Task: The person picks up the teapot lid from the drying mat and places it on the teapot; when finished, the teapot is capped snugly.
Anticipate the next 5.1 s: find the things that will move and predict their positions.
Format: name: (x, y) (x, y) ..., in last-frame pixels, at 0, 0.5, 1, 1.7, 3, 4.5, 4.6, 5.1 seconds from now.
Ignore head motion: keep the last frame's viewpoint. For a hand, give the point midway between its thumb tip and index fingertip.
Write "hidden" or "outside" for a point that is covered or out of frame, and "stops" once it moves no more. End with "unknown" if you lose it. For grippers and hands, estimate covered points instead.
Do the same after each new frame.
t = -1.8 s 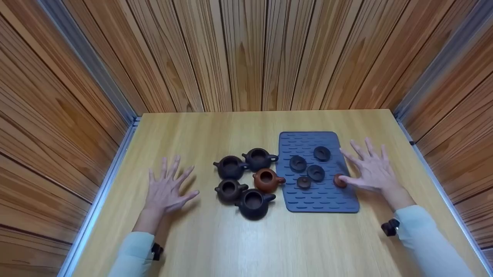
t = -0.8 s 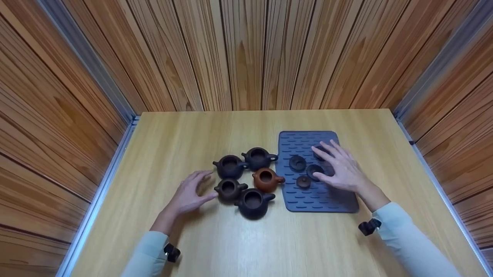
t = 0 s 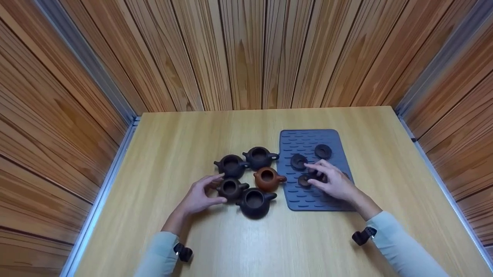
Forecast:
small brown teapot lid: (304, 181) (304, 181) (306, 183) (307, 183) (287, 169) (240, 175) (237, 175) (230, 179)
right hand: (310, 174) (309, 180) (310, 184) (311, 183) (291, 169) (244, 175) (242, 176) (235, 179)

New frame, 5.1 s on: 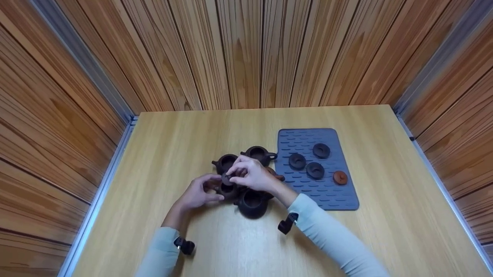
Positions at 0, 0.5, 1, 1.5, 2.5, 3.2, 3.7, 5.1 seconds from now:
left hand: (227, 188) (227, 188) (227, 189) (227, 188) (221, 182) (224, 161) (228, 163) (228, 164)
right hand: (232, 179) (231, 183) (231, 185) (230, 186) (233, 186) (237, 190) (238, 191) (285, 164)

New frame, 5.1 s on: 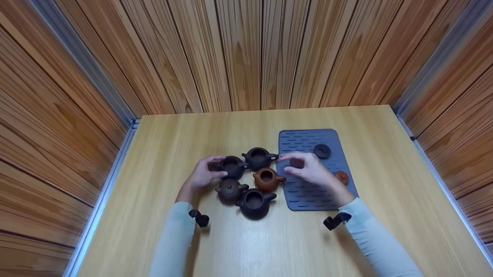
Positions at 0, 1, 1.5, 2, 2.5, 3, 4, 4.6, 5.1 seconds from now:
dark round teapot lid: (297, 162) (297, 162) (297, 163) (297, 164) (297, 162) (294, 158) (273, 156) (258, 155) (243, 155)
right hand: (286, 165) (300, 160) (300, 162) (301, 164) (300, 161) (298, 158) (277, 156) (260, 155) (247, 155)

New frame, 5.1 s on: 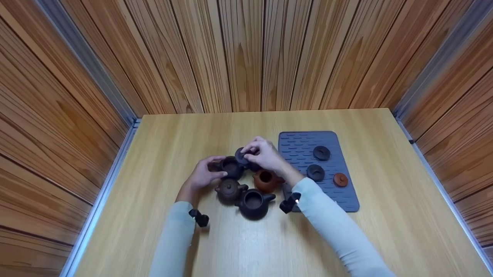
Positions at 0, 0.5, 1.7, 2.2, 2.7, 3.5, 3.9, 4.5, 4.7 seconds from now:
dark round teapot lid: (243, 155) (233, 154) (230, 162) stops
right hand: (247, 155) (237, 154) (234, 162) (233, 163) (234, 164) (238, 165) (242, 165) (259, 160) (267, 159)

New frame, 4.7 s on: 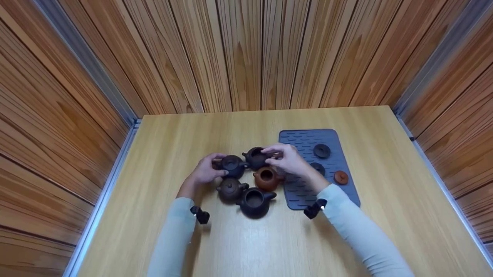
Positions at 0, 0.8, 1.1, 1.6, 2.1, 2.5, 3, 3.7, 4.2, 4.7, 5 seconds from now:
dark round teapot lid: (322, 151) (322, 151) (322, 151) (322, 151) (322, 151) (322, 151) (321, 151) (321, 151) (320, 150) (314, 151) (308, 149)
left hand: (230, 165) (245, 152) (252, 151) (261, 152) stops
right hand: (267, 157) (289, 154) (297, 151) (312, 145) (323, 144) (322, 147) (325, 149) (326, 149) (325, 148) (318, 148) (312, 147)

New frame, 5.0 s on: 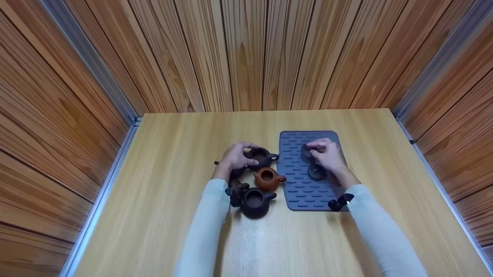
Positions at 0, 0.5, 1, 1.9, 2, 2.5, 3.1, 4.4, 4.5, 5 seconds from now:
dark round teapot lid: (309, 151) (295, 150) (285, 147) (266, 147) (265, 147) (261, 151) (260, 153) stops
right hand: (313, 148) (299, 149) (289, 145) (269, 145) (268, 145) (266, 148) (264, 151) stops

